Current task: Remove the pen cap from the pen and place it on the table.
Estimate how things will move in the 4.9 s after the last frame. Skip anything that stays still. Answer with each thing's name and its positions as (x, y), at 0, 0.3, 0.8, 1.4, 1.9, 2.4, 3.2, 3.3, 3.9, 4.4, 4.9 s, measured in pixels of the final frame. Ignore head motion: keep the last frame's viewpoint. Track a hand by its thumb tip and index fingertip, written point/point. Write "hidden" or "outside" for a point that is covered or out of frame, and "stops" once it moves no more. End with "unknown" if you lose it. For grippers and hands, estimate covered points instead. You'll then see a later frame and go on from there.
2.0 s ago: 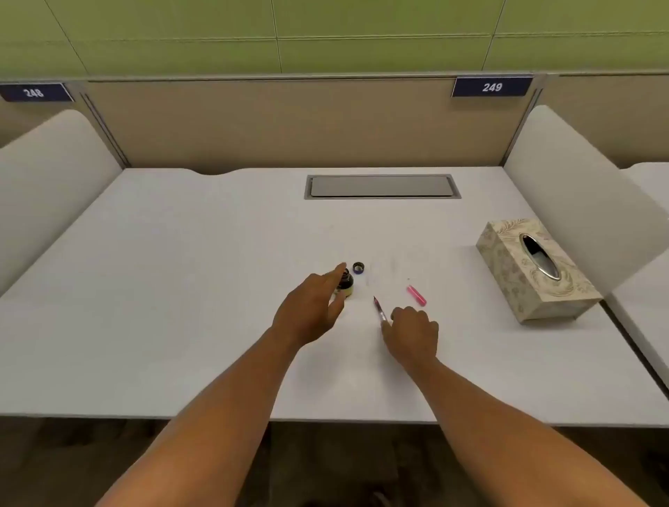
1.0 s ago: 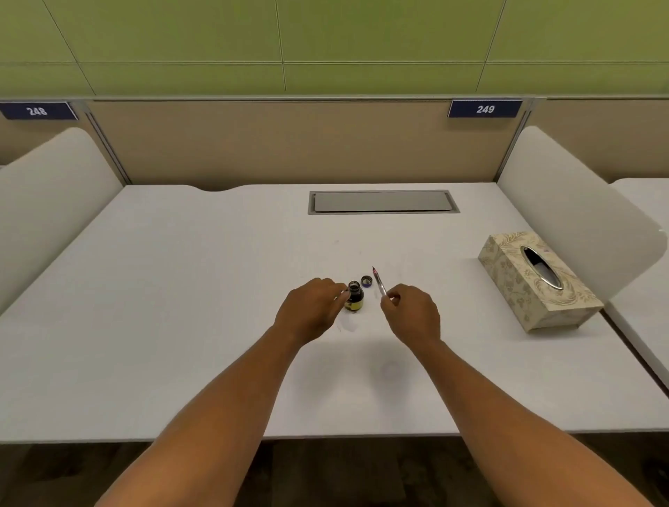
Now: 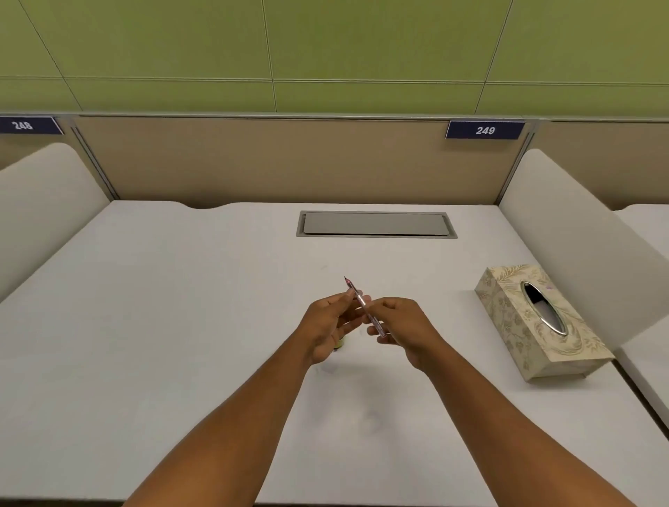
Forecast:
fountain pen nib section with red-tipped converter: (360, 298) (370, 286) (365, 288) (357, 284) (357, 285) (357, 286) (354, 291) (354, 292) (353, 298) stops
silver-pink pen barrel: (376, 324) (391, 308) (383, 304) (366, 290) (368, 292) (368, 293) (370, 308) (370, 308) (367, 318) stops
left hand: (353, 293)/(365, 297) (367, 284)/(375, 285) (363, 283)/(369, 287) (356, 280)/(362, 283) (353, 277)/(359, 280) (353, 279)/(360, 282) (350, 283)/(358, 287) (351, 284)/(357, 288) (352, 290)/(357, 294) stops
right hand: (367, 300)/(362, 314) (380, 297)/(376, 312) (375, 297)/(373, 308) (363, 293)/(364, 299) (373, 296)/(376, 307) (370, 300)/(368, 304) (372, 299)/(362, 311) (367, 302)/(362, 311) (362, 314)/(361, 316) stops

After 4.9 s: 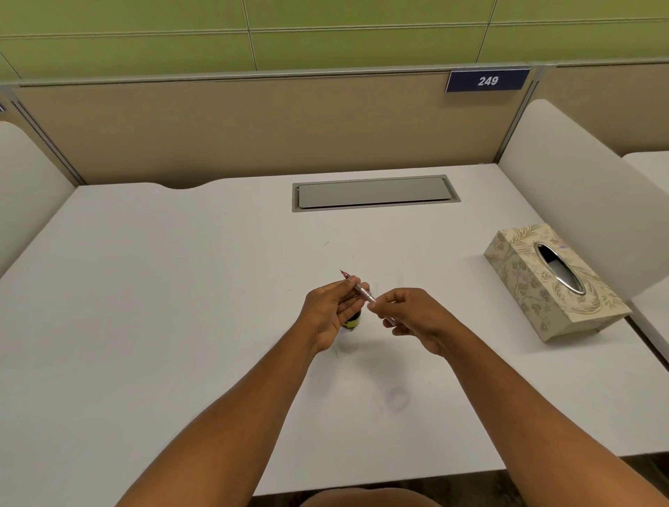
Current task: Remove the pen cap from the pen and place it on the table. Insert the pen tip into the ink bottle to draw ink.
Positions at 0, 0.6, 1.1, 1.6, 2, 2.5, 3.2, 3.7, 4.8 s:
fountain pen nib section with red-tipped converter: (360, 289) (360, 287) (361, 289) (359, 287) (359, 290) (360, 307) (357, 313) (352, 311) (350, 309)
silver-pink pen barrel: (383, 312) (384, 310) (386, 314) (403, 324) (411, 339) (406, 346) (393, 359) stops
left hand: (356, 280)/(362, 283) (358, 279)/(365, 281) (357, 281)/(364, 284) (350, 276)/(356, 279) (345, 279)/(353, 281) (349, 292)/(356, 296) (347, 298)/(355, 303) (342, 296)/(350, 301) (341, 294)/(347, 298)
right hand: (369, 305)/(373, 311) (380, 287)/(371, 312) (379, 293)/(373, 311) (397, 316)/(392, 326) (411, 331)/(410, 341) (408, 349)/(410, 357) (401, 328)/(402, 339) (390, 316)/(381, 332) (387, 353)/(395, 354)

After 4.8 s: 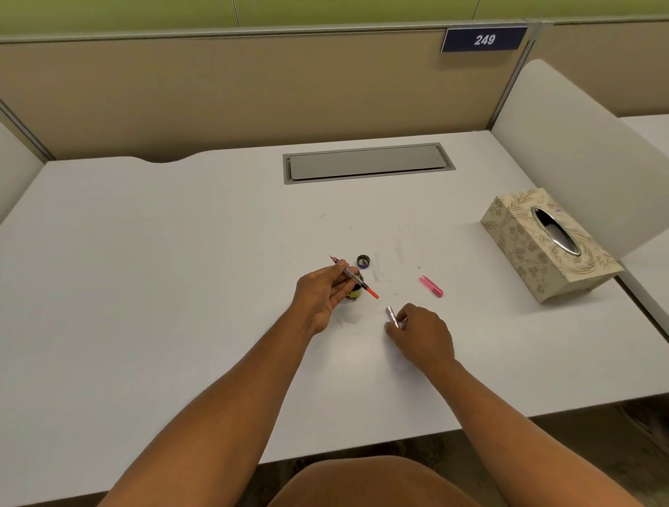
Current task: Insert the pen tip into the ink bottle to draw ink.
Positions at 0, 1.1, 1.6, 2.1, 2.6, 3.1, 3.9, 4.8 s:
fountain pen nib section with red-tipped converter: (355, 278) (374, 256) (372, 251) (360, 256) (355, 255) (354, 250) (354, 256) (355, 258)
left hand: (345, 263)/(351, 267) (329, 255)/(336, 270) (323, 235)/(328, 238) (339, 253)/(346, 249) (351, 262)/(356, 258) (355, 258)/(360, 253) (354, 263)/(361, 258) (353, 265)/(357, 257)
right hand: (392, 321)/(399, 322) (401, 260)/(396, 263) (390, 239)/(386, 241) (367, 235)/(367, 241) (356, 227)/(355, 233) (348, 224)/(353, 230) (354, 237)/(350, 236) (356, 238)/(353, 235)

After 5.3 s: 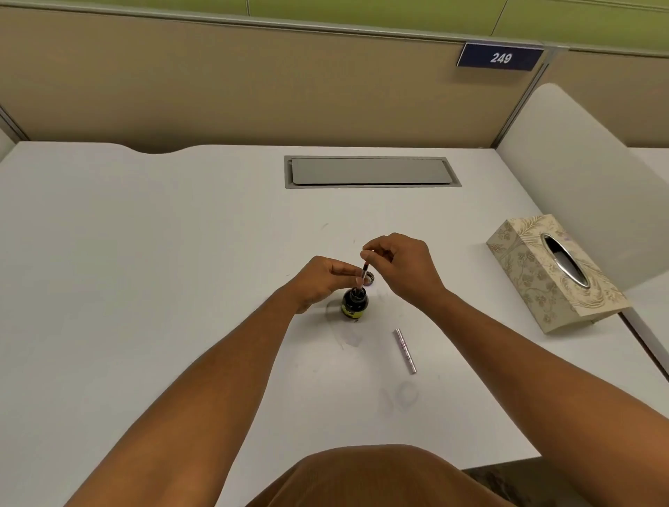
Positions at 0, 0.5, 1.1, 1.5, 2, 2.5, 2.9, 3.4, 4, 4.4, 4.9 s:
right hand: (366, 251)/(366, 249) (364, 249)/(364, 251) (366, 258)/(363, 258) (365, 253)/(364, 253) (368, 254)/(364, 256) (367, 252)/(366, 252) (368, 253)/(364, 254) (366, 260)/(363, 261) (370, 257)/(366, 255) (362, 259)/(369, 263) (370, 255)/(366, 252)

